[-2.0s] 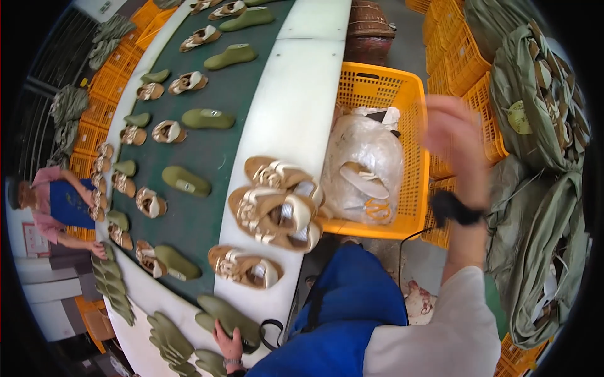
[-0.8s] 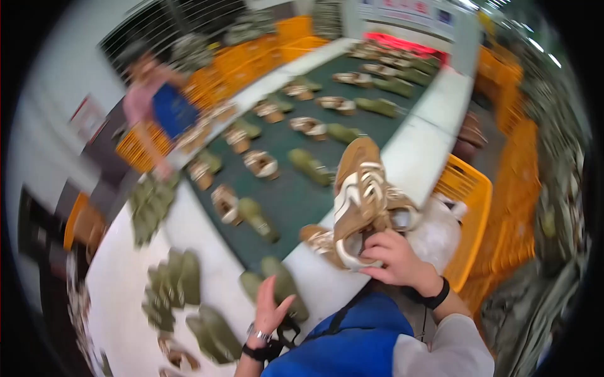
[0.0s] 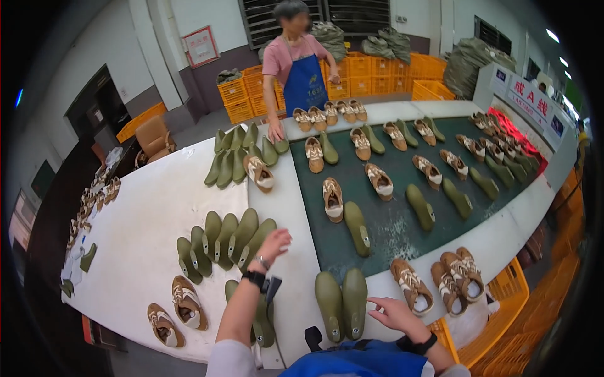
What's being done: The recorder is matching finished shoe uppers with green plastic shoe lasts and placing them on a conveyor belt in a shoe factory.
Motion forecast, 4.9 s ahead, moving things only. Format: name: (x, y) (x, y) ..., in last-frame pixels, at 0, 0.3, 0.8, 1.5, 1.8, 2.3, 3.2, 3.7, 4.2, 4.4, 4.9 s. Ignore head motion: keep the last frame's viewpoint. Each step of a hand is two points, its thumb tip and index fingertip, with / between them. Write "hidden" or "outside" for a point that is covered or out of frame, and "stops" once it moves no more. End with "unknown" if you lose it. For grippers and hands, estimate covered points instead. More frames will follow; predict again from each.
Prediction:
green plastic shoe last: (263, 319) (263, 319) (253, 315) (279, 298) (276, 302) (295, 303) (294, 303) (292, 306) (292, 306) (292, 306) hidden
green plastic shoe last: (233, 294) (233, 294) (229, 308) (241, 304) (241, 301) (264, 301) (265, 303) (263, 306) (263, 306) (263, 306) hidden
left hand: (287, 236)/(289, 232) (295, 329)/(292, 311) (256, 324)/(234, 315) (273, 311)/(254, 304) (258, 322)/(237, 295) (287, 313)/(268, 298) (303, 314)/(284, 304) (303, 313)/(286, 304) (302, 314)/(285, 304) (298, 316)/(281, 307) (290, 310)/(272, 299)
right hand: (369, 312)/(369, 300) (341, 330)/(339, 315) (342, 329)/(340, 313) (346, 325)/(344, 310) (343, 327)/(341, 312) (344, 326)/(341, 310) (344, 326)/(341, 311) (346, 325)/(343, 311) (345, 325)/(342, 311) (340, 328)/(337, 312) (430, 309)/(430, 308)

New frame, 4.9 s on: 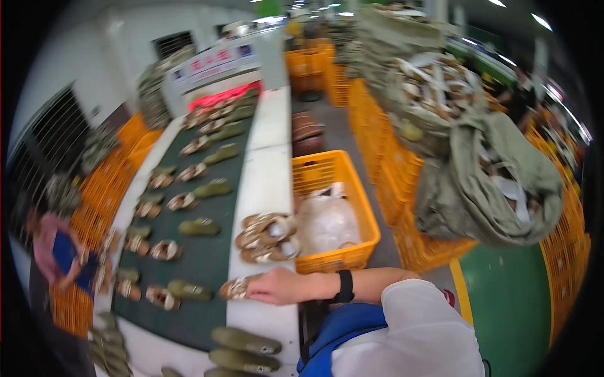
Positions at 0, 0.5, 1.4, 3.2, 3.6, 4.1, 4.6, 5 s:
brown and white shoe upper: hidden hidden hidden (470, 195) (421, 185) (394, 183) (389, 193) (393, 194)
brown and white shoe upper: hidden hidden hidden (431, 199) (407, 212) (391, 206) hidden hidden
left hand: outside (282, 288)/(262, 278) (414, 213)/(420, 200) (423, 175)/(426, 167) (408, 194)/(411, 195) (388, 185)/(389, 192) (385, 196)/(385, 203) (388, 196)/(387, 204)
right hand: (252, 298)/(254, 295) (502, 187)/(501, 185) (492, 172)/(495, 165) (499, 207)/(505, 196) (480, 177)/(476, 169) (506, 176)/(505, 177) (498, 162)/(505, 168) (516, 155)/(518, 154)

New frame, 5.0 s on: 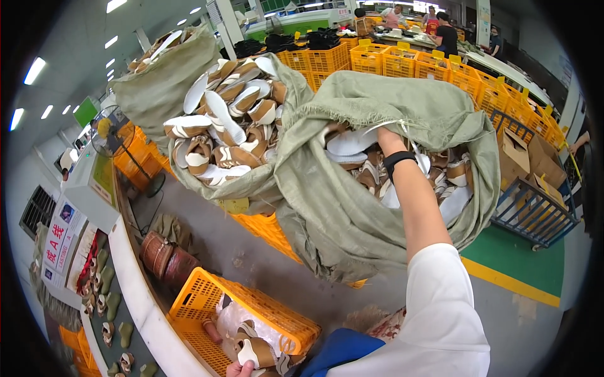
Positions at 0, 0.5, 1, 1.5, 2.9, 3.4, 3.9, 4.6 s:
brown and white shoe upper: (253, 349) (253, 359) (258, 355) (261, 356) (218, 374) hidden hidden hidden
brown and white shoe upper: hidden hidden (320, 156) (318, 156) (233, 269) outside hidden hidden
left hand: (250, 363)/(257, 362) (253, 370)/(260, 370) (257, 366)/(263, 371) (261, 367)/(266, 368) outside unknown
right hand: (364, 123)/(365, 117) (319, 160)/(323, 161) (328, 148)/(326, 147) (315, 156)/(315, 154) (275, 316)/(271, 294) outside unknown

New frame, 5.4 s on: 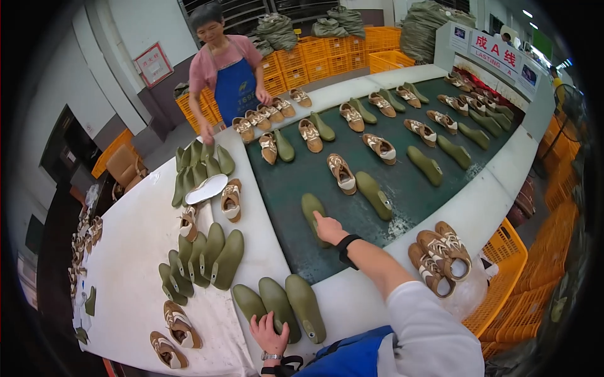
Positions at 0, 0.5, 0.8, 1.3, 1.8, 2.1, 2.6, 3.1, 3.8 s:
brown and white shoe upper: (389, 272) (388, 271) (368, 270) (317, 293) (314, 300) (313, 313) (292, 300) (293, 204) (285, 191)
green plastic shoe last: (251, 306) (251, 306) (251, 306) (251, 306) (251, 306) (251, 306) (251, 306) (251, 306) (266, 300)
left hand: (286, 324)/(272, 313) (280, 319)/(267, 307) (293, 316)/(282, 301) (307, 301)/(304, 292) (310, 310)/(310, 297) (322, 313)/(315, 314) (297, 299)/(291, 304) (264, 324)/(252, 316) (301, 318)/(284, 303)
right hand: (324, 227)/(321, 214) (411, 296)/(409, 294) (373, 308)/(376, 299) (326, 312)/(323, 295) (326, 301)/(322, 288) (329, 310)/(327, 298) (317, 330)/(310, 316) (305, 220)/(300, 209) (306, 319)/(304, 295)

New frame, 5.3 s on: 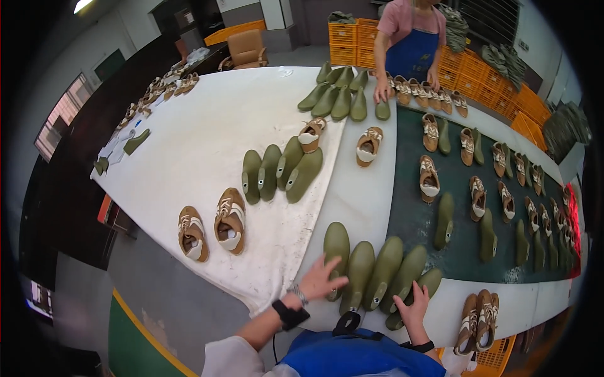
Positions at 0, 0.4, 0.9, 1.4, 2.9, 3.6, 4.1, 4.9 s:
green plastic shoe last: (418, 295) (417, 295) (417, 295) (417, 295) (429, 298) (420, 211) (439, 238) (439, 238)
green plastic shoe last: (304, 175) (304, 177) (312, 220) (342, 210) stops
green plastic shoe last: (289, 162) (291, 158) (301, 198) (336, 188) stops
left hand: (343, 278)/(336, 254) (301, 187)/(291, 176) (297, 233)/(289, 223) (327, 210)/(320, 204) (326, 283)/(328, 266) (355, 307)/(356, 291) (351, 304)/(354, 289) (361, 287)/(363, 278)
right hand: (395, 300)/(415, 283) (393, 306)/(414, 290) (389, 301)/(410, 287) (386, 300)/(407, 286) (397, 320)/(412, 300) (410, 215)/(418, 199) (417, 243)/(420, 228) (465, 334)/(473, 331)

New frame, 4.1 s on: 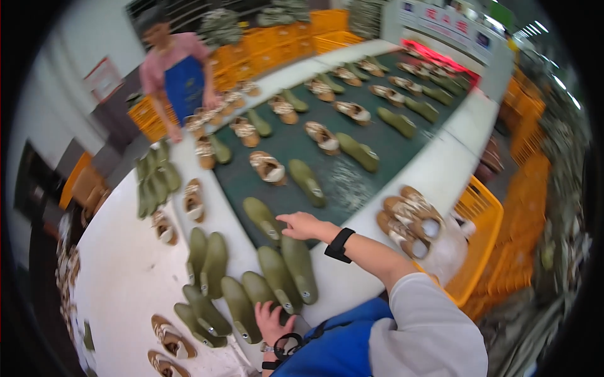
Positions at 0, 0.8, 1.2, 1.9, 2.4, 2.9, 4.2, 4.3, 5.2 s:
brown and white shoe upper: (412, 217) (407, 216) (318, 272) (330, 287) (327, 295) (322, 295) (327, 287) (329, 287) (322, 292)
left hand: (293, 319)/(280, 309) (274, 307)/(268, 301) (327, 283)/(311, 269) (316, 298)/(316, 283) (317, 297)/(318, 291) (316, 306)/(317, 301) (322, 313)/(324, 310) (326, 309)/(329, 301) (307, 296)/(300, 280)
right hand: (285, 232)/(278, 219) (415, 241)/(421, 230) (332, 307)/(345, 295) (332, 289)/(325, 274) (329, 299)/(327, 292) (329, 296)/(328, 288) (338, 295)/(334, 283) (343, 291)/(339, 279) (338, 291)/(328, 288)

